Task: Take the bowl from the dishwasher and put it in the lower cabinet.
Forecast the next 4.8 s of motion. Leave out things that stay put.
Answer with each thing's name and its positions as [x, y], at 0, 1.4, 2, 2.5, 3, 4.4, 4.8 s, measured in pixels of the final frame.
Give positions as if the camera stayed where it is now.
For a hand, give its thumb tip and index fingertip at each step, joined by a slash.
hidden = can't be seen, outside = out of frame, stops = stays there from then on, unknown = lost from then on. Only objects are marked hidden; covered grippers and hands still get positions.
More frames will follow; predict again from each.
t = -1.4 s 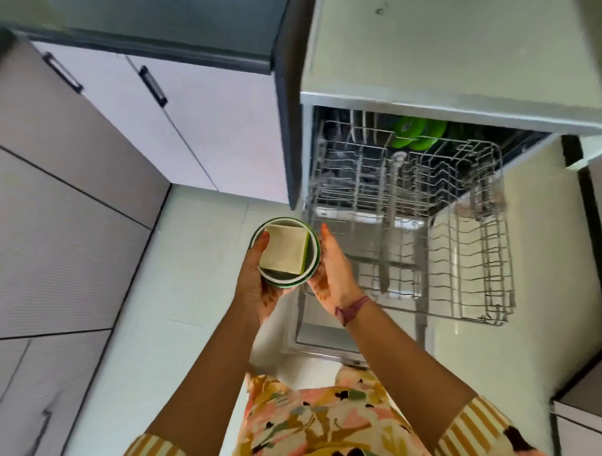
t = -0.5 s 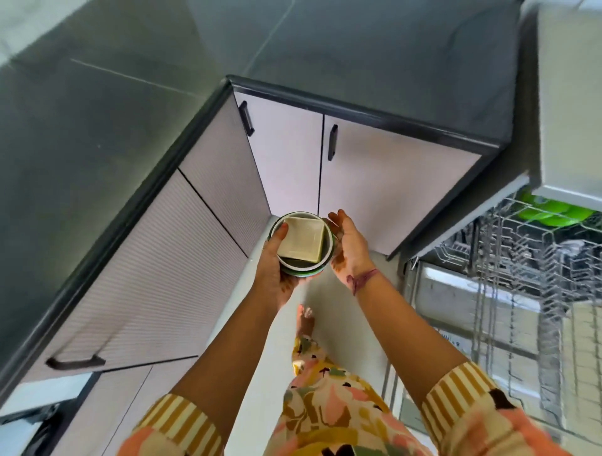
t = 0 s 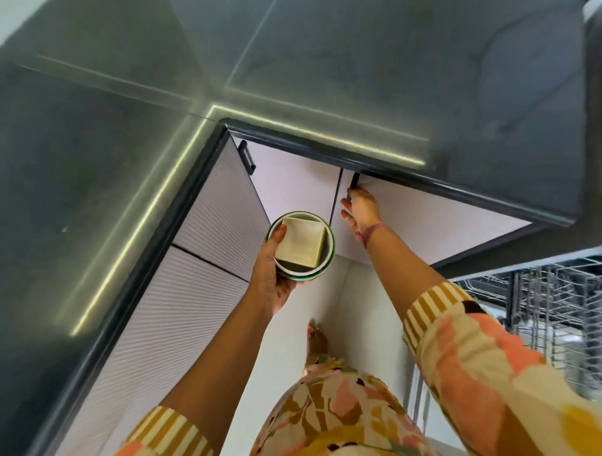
cream square bowl: [301, 243] [327, 402] [365, 376] [360, 320] [377, 232] [349, 203] [350, 204]
green square bowl: hidden hidden hidden [351, 335] [338, 252] [353, 261] [347, 260]
white floral bowl: [301, 248] [327, 410] [360, 369] [354, 324] [338, 254] [354, 259] [349, 257]
pale pink cabinet door: [414, 221] [465, 318] [492, 314] stops
left hand: [289, 232]/[292, 233] [320, 397]/[328, 378] [356, 352]/[363, 346] [347, 296]/[355, 300] [327, 232]/[337, 240] [350, 250]/[355, 255] [345, 246]/[351, 252]
right hand: [348, 193]/[348, 189] [454, 407]/[499, 395] [398, 403]/[403, 371] [383, 334]/[378, 319] [396, 232]/[390, 226] [348, 205]/[356, 191] [347, 277]/[348, 267]

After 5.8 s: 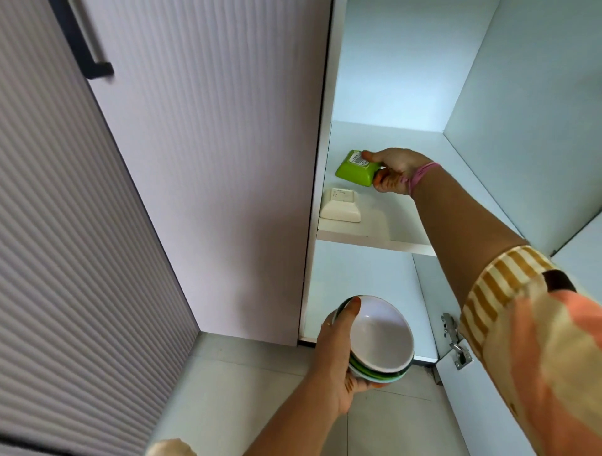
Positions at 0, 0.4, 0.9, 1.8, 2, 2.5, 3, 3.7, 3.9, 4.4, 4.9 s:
green square bowl: [357, 167] [341, 178] stops
white floral bowl: [379, 334] [371, 331] [363, 327] [400, 274] [436, 182] [398, 173] [389, 174] stops
green round divided bowl: [376, 373] [369, 370] [359, 368] [370, 315] [366, 309] [361, 311] [357, 310] [357, 306] [369, 317] [489, 176] [452, 180]
light blue bowl: hidden hidden hidden hidden hidden [360, 349] [357, 348] [359, 346] [364, 284] [379, 314] [373, 314]
left hand: [361, 306]/[357, 315] [355, 306]/[352, 314] [347, 303]/[344, 310] [329, 276]/[370, 291] [334, 277]/[360, 294] [330, 278]/[353, 295] [327, 276]/[350, 293] [323, 275]/[366, 291] [327, 277]/[372, 294] [338, 277]/[371, 292] [334, 275]/[364, 290]
right hand: [361, 155]/[364, 162] [342, 163]/[345, 169] [338, 160]/[348, 176] [439, 271]/[425, 258] [469, 183]/[466, 170] [393, 168]/[403, 171] [377, 169]/[401, 189] [378, 350]/[368, 332] [400, 332]/[393, 322] [510, 193]/[511, 189] [475, 193]/[473, 187]

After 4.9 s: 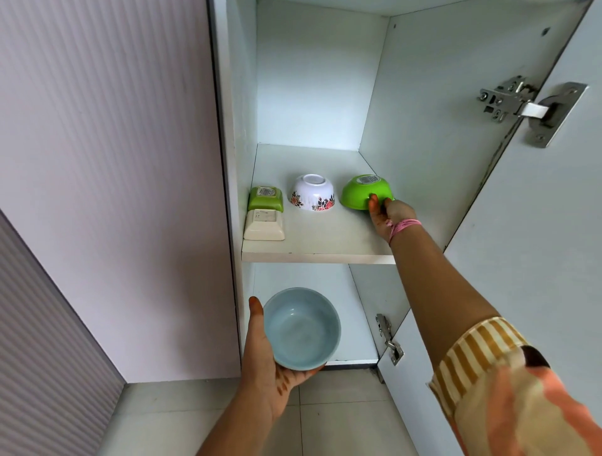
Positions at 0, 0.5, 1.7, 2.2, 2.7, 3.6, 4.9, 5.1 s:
light blue bowl: [301, 328] [300, 329] [366, 225] [365, 220] [367, 220] [367, 220] hidden hidden
pale pink cabinet door: [531, 263] [531, 263] [531, 263] [531, 263] [531, 263] outside [469, 90] [457, 100]
left hand: [259, 296]/[293, 306] [260, 297]/[292, 308] [301, 313]/[319, 324] [308, 318]/[324, 331] [320, 280]/[340, 293] unknown
right hand: [383, 203]/[381, 198] [385, 202]/[390, 198] [369, 223]/[386, 213] [354, 227]/[391, 229] [377, 235]/[395, 221] unknown

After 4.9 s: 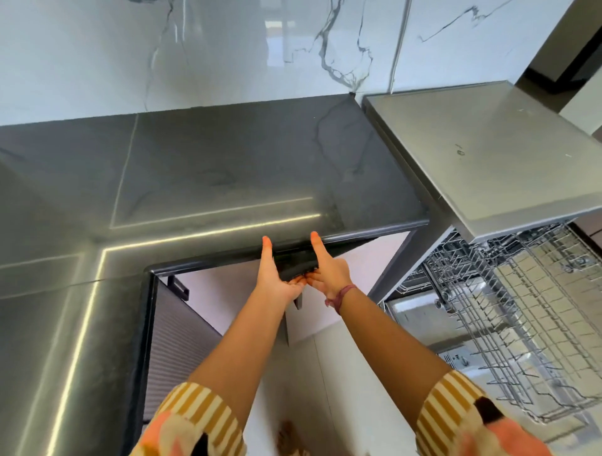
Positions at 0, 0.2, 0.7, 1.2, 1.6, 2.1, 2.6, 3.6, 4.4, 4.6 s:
pale pink cabinet door: [353, 277] [353, 270] [354, 268] [340, 278] stops
empty upper wire dishwasher rack: [517, 315] [517, 315] [517, 315] [517, 315] [517, 315] [517, 315] [517, 315] [531, 309] [537, 309] [530, 299]
left hand: [275, 233]/[299, 256] [272, 219]/[290, 239] [279, 226]/[283, 236] [311, 277]/[317, 277] [433, 385]/[438, 382] outside outside outside outside [593, 375]/[595, 387]
right hand: [311, 237]/[304, 260] [299, 224]/[297, 243] [300, 232]/[298, 235] [339, 275]/[331, 279] [460, 364]/[445, 365] outside outside outside outside outside

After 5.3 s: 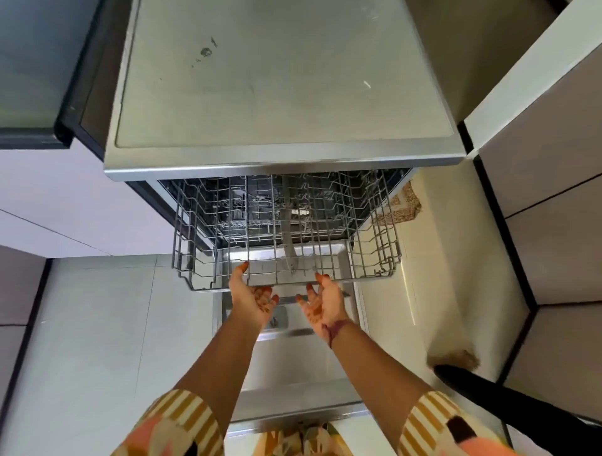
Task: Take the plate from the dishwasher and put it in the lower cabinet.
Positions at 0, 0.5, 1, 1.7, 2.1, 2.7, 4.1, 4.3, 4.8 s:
empty upper wire dishwasher rack: [286, 221] [283, 202] [285, 189] [254, 221] stops
lower dishwasher rack with cutlery basket: [277, 209] [277, 209] [277, 209] [277, 209] [279, 218] [281, 250] [289, 303] stops
left hand: [252, 266]/[267, 280] [255, 239]/[262, 241] [255, 191]/[256, 190] [276, 244]/[272, 222] [277, 237]/[278, 226] [279, 298]/[281, 298] [288, 377]/[286, 381] [291, 381]/[289, 385] [261, 343]/[259, 344]
right hand: [317, 282]/[319, 276] [322, 247]/[325, 241] [309, 200]/[311, 190] [301, 238]/[295, 216] [299, 232]/[296, 224] [309, 292]/[302, 291] [305, 380]/[307, 377] [304, 383]/[307, 381] [286, 353]/[291, 357]

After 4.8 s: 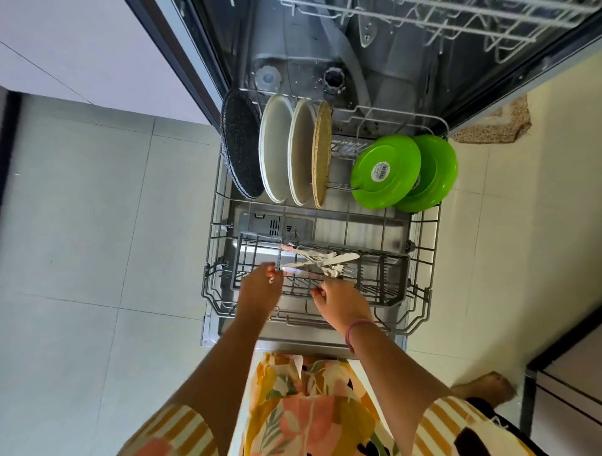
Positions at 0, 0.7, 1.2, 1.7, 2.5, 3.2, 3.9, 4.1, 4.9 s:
dark speckled plate: [242, 143] [237, 139] [189, 173] [200, 235] [195, 245] [173, 281] hidden hidden hidden
white speckled plate: [275, 148] [275, 148] [275, 148] [275, 148] [260, 135] [222, 211] [221, 218] [222, 214] [213, 218]
off-white plate: [300, 151] [300, 151] [300, 151] [300, 151] [300, 151] [300, 151] [300, 151] [300, 151] [231, 132]
left hand: [277, 263]/[274, 262] [236, 155]/[240, 163] [142, 180]/[168, 187] [118, 237]/[182, 231] [127, 249]/[176, 238] [133, 233]/[188, 225] [135, 233]/[190, 221] [134, 231]/[187, 220] [129, 233]/[178, 221]
right hand: [310, 284]/[316, 289] [262, 237]/[265, 245] [254, 211]/[251, 228] [280, 208]/[270, 229] [246, 141]/[257, 135] [233, 283]/[221, 277] [230, 297]/[219, 289] [226, 227]/[231, 225] [241, 182]/[248, 172]

